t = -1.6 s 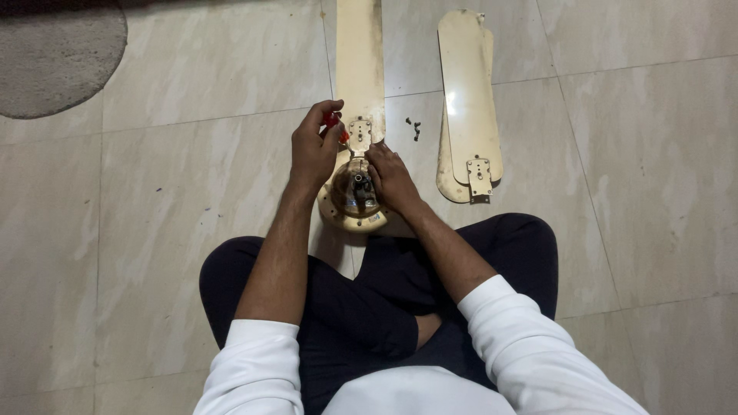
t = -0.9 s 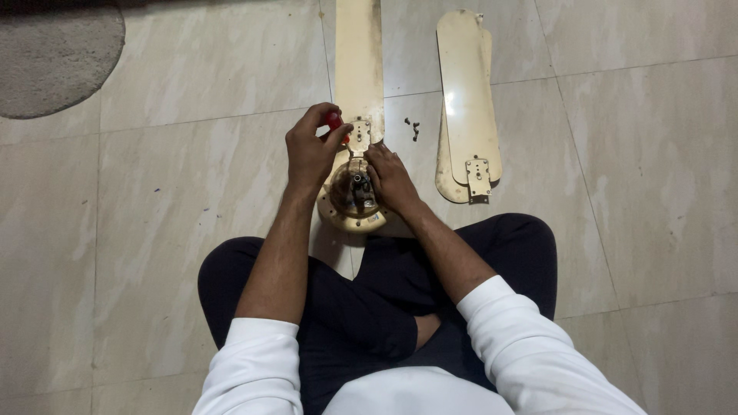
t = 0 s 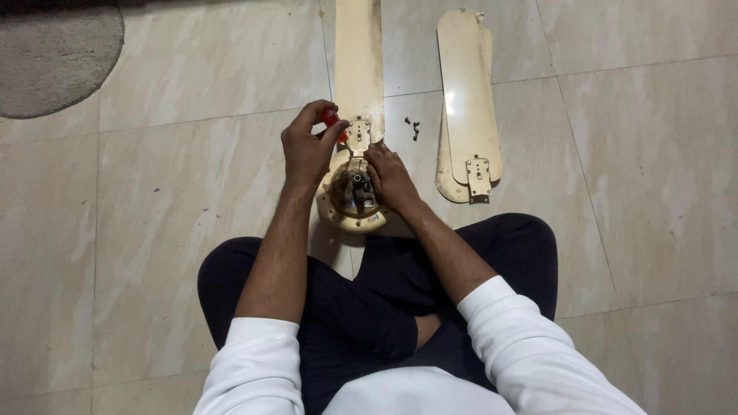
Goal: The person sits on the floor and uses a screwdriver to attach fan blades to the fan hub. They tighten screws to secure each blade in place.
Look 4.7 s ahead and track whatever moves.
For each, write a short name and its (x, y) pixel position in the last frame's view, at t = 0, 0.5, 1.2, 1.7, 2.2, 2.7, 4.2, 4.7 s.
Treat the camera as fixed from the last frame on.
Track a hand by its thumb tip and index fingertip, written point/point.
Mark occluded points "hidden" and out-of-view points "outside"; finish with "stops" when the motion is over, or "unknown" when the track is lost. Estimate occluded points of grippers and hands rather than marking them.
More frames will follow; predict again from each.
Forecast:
red-handled screwdriver: (340, 134) (341, 134) (346, 130) (346, 132) (369, 131) (399, 147) (326, 130) (332, 132)
left hand: (346, 122)/(334, 106) (347, 122)/(337, 104) (345, 125)/(353, 106) (335, 129)/(350, 106) (374, 145)/(373, 103) (373, 152)/(388, 132) (330, 118)/(319, 107) (336, 122)/(325, 110)

